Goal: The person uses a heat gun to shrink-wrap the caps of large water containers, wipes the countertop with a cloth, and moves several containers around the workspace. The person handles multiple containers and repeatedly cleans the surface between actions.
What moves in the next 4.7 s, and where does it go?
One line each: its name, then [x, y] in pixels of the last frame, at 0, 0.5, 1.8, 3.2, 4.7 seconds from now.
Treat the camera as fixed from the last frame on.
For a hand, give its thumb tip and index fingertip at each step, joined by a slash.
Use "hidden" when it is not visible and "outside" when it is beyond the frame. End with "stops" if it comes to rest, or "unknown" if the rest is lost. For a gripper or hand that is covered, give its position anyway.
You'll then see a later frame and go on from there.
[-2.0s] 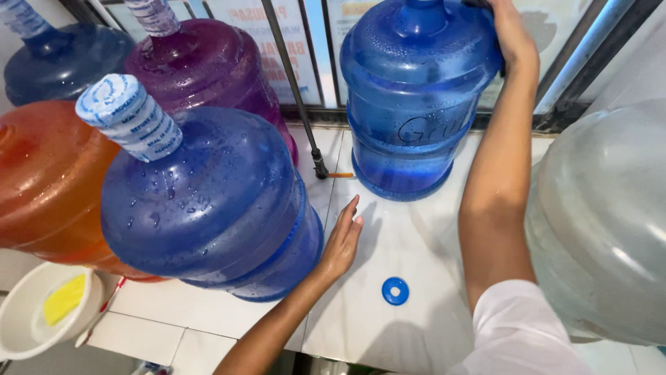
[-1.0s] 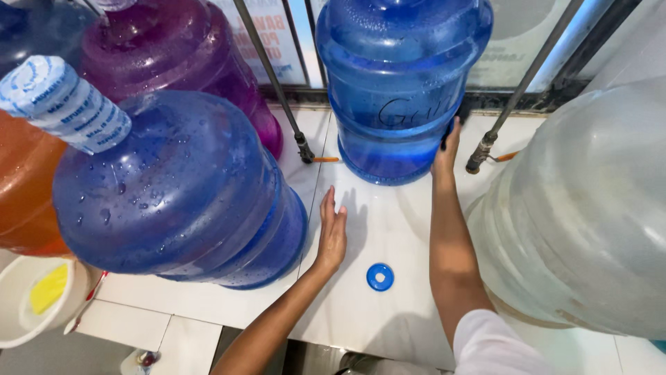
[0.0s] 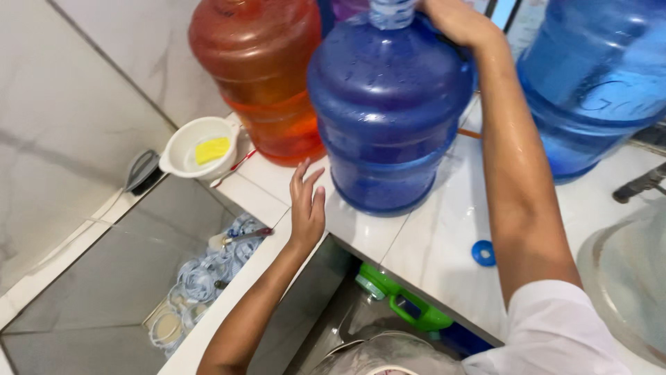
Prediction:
black cloth: [431, 98] [361, 40] [444, 166] [223, 31] [224, 214]
left hand: [322, 191]/[323, 173] [322, 166]/[312, 142] [334, 198]/[320, 170] [193, 174]/[195, 155] [207, 203]/[232, 193]

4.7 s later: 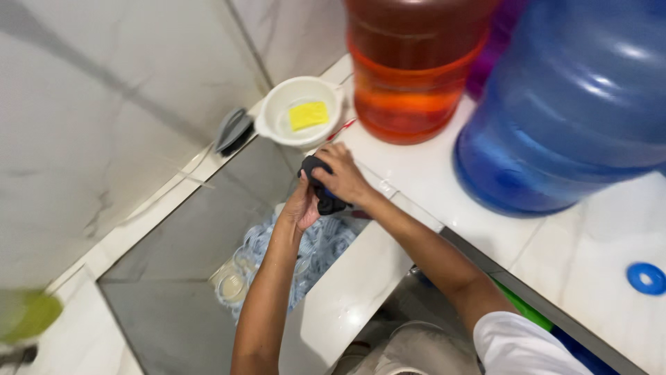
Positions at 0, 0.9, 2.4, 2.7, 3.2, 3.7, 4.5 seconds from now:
black cloth: [323, 185] [283, 220] hidden hidden hidden outside outside
left hand: [308, 171]/[327, 161] [299, 217]/[298, 218] outside outside outside outside outside
right hand: [318, 172]/[311, 160] [262, 207]/[255, 205] unknown

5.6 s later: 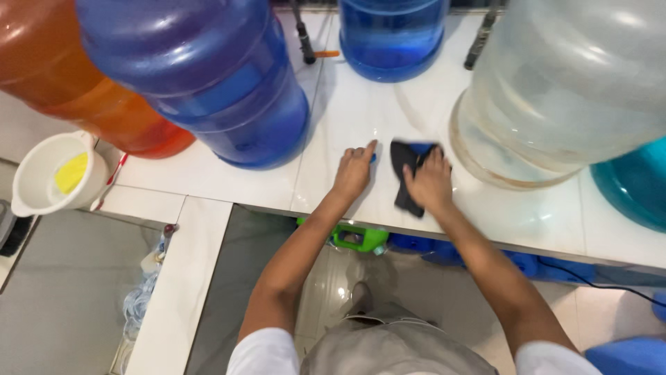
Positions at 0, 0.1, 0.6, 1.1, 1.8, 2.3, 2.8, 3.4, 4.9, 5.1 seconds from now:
black cloth: [411, 172] [406, 132] [374, 153] [411, 145] stops
blue bottle cap: [373, 157] [342, 159] [316, 161] [449, 39] [486, 34] [512, 30] [505, 29] [494, 27] hidden hidden
orange valve lever: hidden hidden [491, 44] hidden hidden hidden [514, 30] [505, 28] stops
left hand: [363, 163]/[374, 142] [339, 167]/[341, 148] [319, 159]/[321, 147] [464, 39]/[462, 30] [539, 44]/[546, 33] [535, 36]/[544, 24] [527, 28]/[534, 20] [512, 31]/[519, 18] [516, 48]/[525, 38] [526, 54]/[528, 44]
right hand: [401, 164]/[424, 149] [388, 128]/[409, 110] [357, 165]/[367, 136] [650, 152]/[660, 137] outside outside outside outside outside outside

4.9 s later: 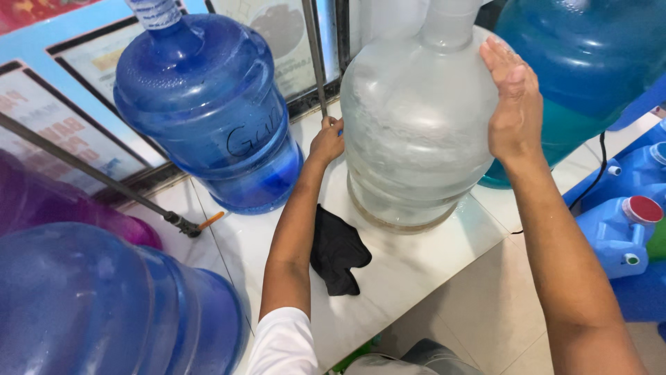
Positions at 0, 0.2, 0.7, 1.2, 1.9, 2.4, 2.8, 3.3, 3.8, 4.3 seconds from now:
left hand: [349, 130]/[348, 119] [358, 130]/[353, 122] [344, 131]/[341, 112] [340, 131]/[339, 112] [355, 126]/[351, 121] [337, 129]/[339, 112] [338, 130]/[339, 112] [357, 126]/[357, 118] [343, 128]/[338, 106] [330, 135]/[331, 114]
right hand: [520, 70]/[480, 50] [520, 72]/[481, 51] [520, 71]/[481, 50] [523, 72]/[479, 48] [526, 73]/[548, 24] [526, 71]/[545, 24] [525, 72]/[535, 28] [536, 74]/[487, 54] [533, 72]/[500, 40] [530, 75]/[484, 54]

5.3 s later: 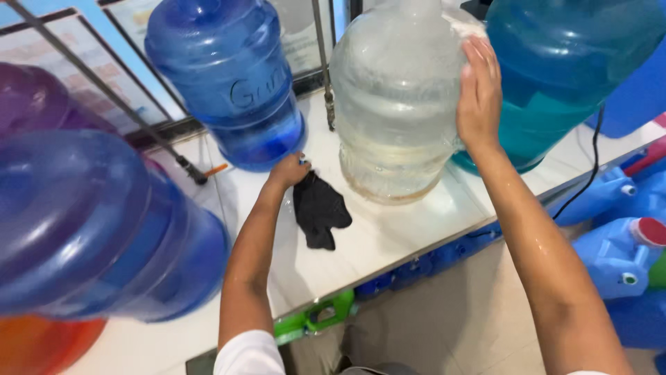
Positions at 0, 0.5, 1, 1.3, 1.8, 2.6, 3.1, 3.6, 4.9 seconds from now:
blue bottle cap: [304, 159] [300, 173] [334, 106] hidden hidden hidden hidden hidden outside
left hand: [313, 162]/[307, 152] [309, 164]/[306, 159] [354, 108]/[350, 94] [371, 110]/[370, 103] [362, 108]/[356, 97] [365, 119]/[365, 111] outside outside [496, 42]/[465, 17]
right hand: [468, 73]/[470, 48] [473, 174]/[476, 163] [487, 98]/[491, 61] [483, 101]/[492, 65] [479, 101]/[489, 65] [476, 102]/[485, 67] [476, 100]/[477, 64] outside [537, 59]/[537, 47]

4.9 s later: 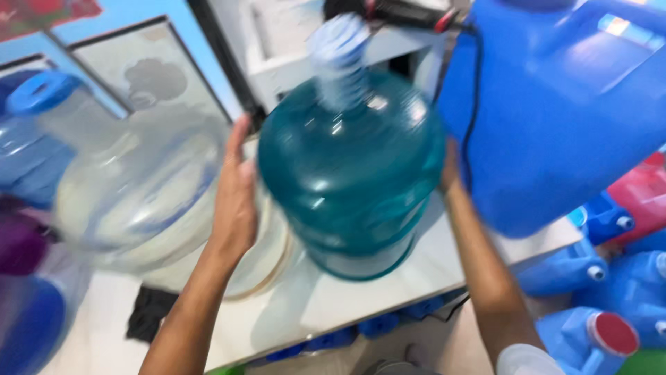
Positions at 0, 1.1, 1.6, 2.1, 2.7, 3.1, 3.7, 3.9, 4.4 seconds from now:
printed shrink-wrap sleeve: hidden hidden hidden [290, 101] outside [30, 69] [114, 63] [137, 58] [140, 75]
red and black heat gun: [380, 10] [380, 10] [380, 10] [380, 10] [349, 6] outside [437, 79] [480, 131] [396, 103]
left hand: [246, 166]/[241, 124] [214, 160]/[230, 150] [210, 145]/[213, 133] [277, 106]/[299, 93] outside [33, 60]/[45, 59] [114, 54]/[118, 56] [142, 55]/[133, 44] [165, 94]/[132, 61]
right hand: [432, 136]/[438, 120] [336, 74]/[331, 54] [386, 104]/[381, 97] [358, 127]/[347, 98] [360, 42]/[372, 14] [357, 36]/[378, 7] [452, 60]/[436, 58] [479, 102]/[448, 98] [418, 123]/[383, 135]

